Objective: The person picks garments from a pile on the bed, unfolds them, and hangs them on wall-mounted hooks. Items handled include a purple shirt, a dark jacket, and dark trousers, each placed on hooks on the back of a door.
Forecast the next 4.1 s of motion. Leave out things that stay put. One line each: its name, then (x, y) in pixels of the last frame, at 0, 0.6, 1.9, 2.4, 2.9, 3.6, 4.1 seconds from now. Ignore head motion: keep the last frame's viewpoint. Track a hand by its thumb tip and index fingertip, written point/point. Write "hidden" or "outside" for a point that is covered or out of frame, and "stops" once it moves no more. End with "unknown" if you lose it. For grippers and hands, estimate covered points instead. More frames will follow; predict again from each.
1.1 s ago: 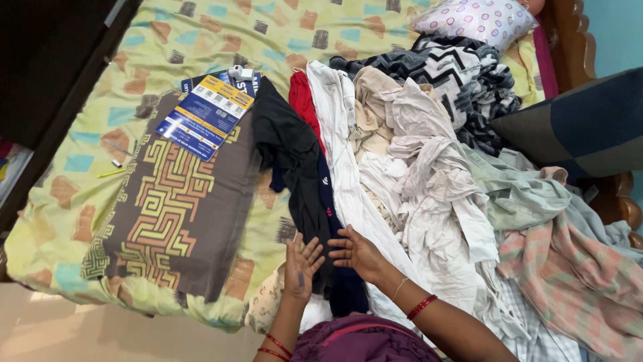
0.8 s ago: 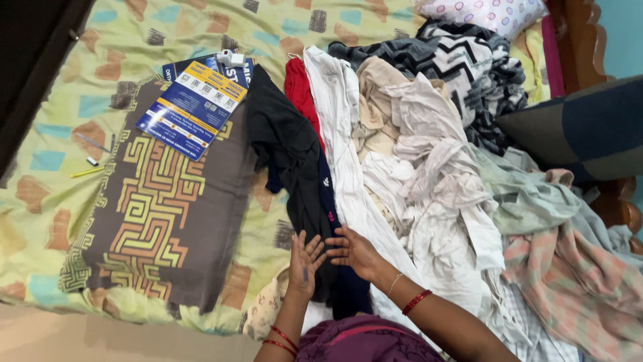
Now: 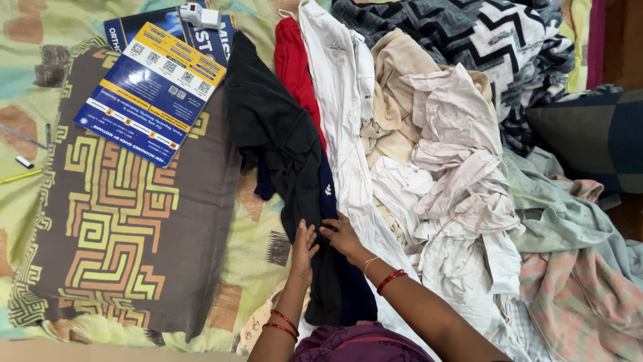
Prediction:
navy blue garment with pink and white print: (330, 209) (344, 220) (357, 210) (343, 218) (362, 258) (368, 282) outside
left hand: (301, 226)/(303, 221) (331, 232)/(325, 224) (432, 332)/(424, 314) (385, 312)/(374, 281) outside outside outside
right hand: (322, 229)/(325, 221) (354, 231)/(358, 220) (406, 265)/(395, 241) (408, 333)/(396, 327) (419, 306)/(407, 300) outside outside

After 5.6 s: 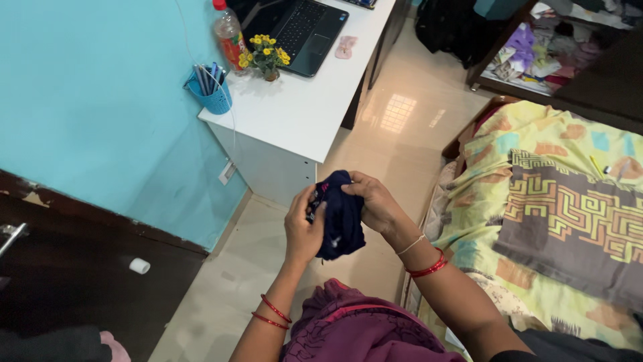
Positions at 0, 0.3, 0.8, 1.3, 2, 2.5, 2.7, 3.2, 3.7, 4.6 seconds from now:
navy blue garment with pink and white print: (339, 214) (333, 210) (335, 204) (333, 220) (337, 251) (334, 248) (334, 256) (311, 316) outside outside
left hand: (322, 205)/(314, 185) (317, 212)/(308, 196) (310, 204)/(312, 198) (296, 187)/(321, 191) (322, 209)/(327, 211) (316, 221)/(321, 210) (313, 238)/(318, 225) (278, 301)/(282, 274) outside outside
right hand: (344, 187)/(336, 179) (346, 180)/(337, 164) (359, 173)/(349, 161) (348, 192)/(342, 186) (340, 214)/(336, 217) (341, 211)/(346, 217) (335, 223)/(339, 230) (300, 279)/(303, 284) outside outside

